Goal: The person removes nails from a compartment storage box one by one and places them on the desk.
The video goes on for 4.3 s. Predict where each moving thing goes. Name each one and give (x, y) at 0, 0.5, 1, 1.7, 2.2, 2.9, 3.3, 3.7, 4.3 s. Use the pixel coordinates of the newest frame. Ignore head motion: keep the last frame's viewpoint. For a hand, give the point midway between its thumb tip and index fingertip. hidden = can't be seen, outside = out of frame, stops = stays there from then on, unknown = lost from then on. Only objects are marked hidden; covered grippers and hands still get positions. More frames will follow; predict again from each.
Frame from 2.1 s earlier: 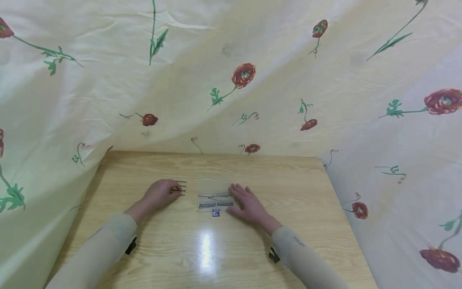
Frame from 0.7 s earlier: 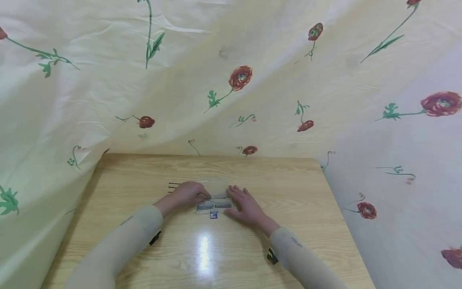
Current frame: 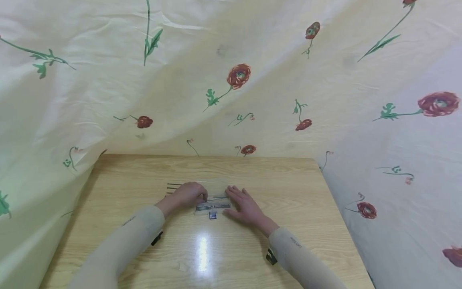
dark metal nail: hidden hidden (208, 198) (185, 189) (174, 203) stops
left hand: (212, 202) (212, 201) (210, 200) (186, 192) (173, 205) (172, 203) (173, 201) (172, 201) (182, 198)

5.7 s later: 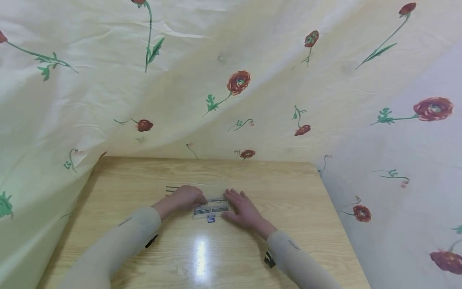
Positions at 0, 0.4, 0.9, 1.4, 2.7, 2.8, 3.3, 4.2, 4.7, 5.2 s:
dark metal nail: hidden hidden hidden (212, 201) (174, 206) (172, 209) (172, 213) stops
left hand: (211, 206) (208, 206) (209, 205) (208, 204) (177, 207) (177, 209) (177, 212) (183, 207) (211, 200) (220, 203)

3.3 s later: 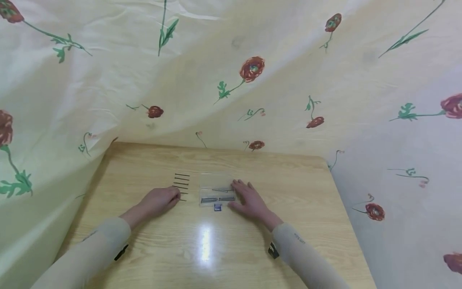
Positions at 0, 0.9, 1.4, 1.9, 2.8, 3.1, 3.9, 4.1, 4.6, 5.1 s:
dark metal nail: hidden hidden hidden hidden hidden hidden hidden hidden (221, 188) (203, 184)
left hand: (185, 200) (192, 195) (219, 189) (228, 193) (228, 195) (226, 195) (222, 193) (223, 193) (222, 189) (205, 184)

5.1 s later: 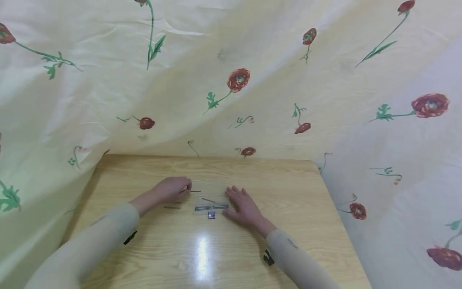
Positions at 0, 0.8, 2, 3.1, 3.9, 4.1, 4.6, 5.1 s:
dark metal nail: (195, 191) (173, 211) (175, 215) stops
left hand: (196, 192) (173, 211) (181, 209) (217, 202) stops

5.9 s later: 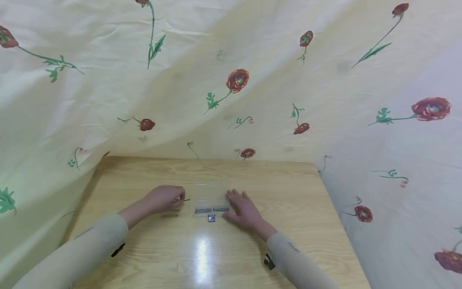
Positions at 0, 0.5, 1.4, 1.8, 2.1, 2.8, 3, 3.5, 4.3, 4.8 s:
dark metal nail: (185, 200) (175, 219) (171, 219) stops
left hand: (190, 201) (178, 220) (181, 218) (202, 206) (211, 207) (215, 213) stops

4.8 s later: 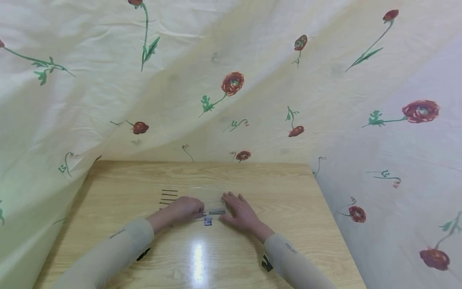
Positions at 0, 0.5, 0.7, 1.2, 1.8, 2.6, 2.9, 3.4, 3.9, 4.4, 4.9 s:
dark metal nail: (202, 213) (189, 210) (178, 215) (167, 231) (166, 232) stops
left hand: (208, 216) (194, 211) (183, 216) (171, 232) (171, 233) (201, 209) (206, 214) stops

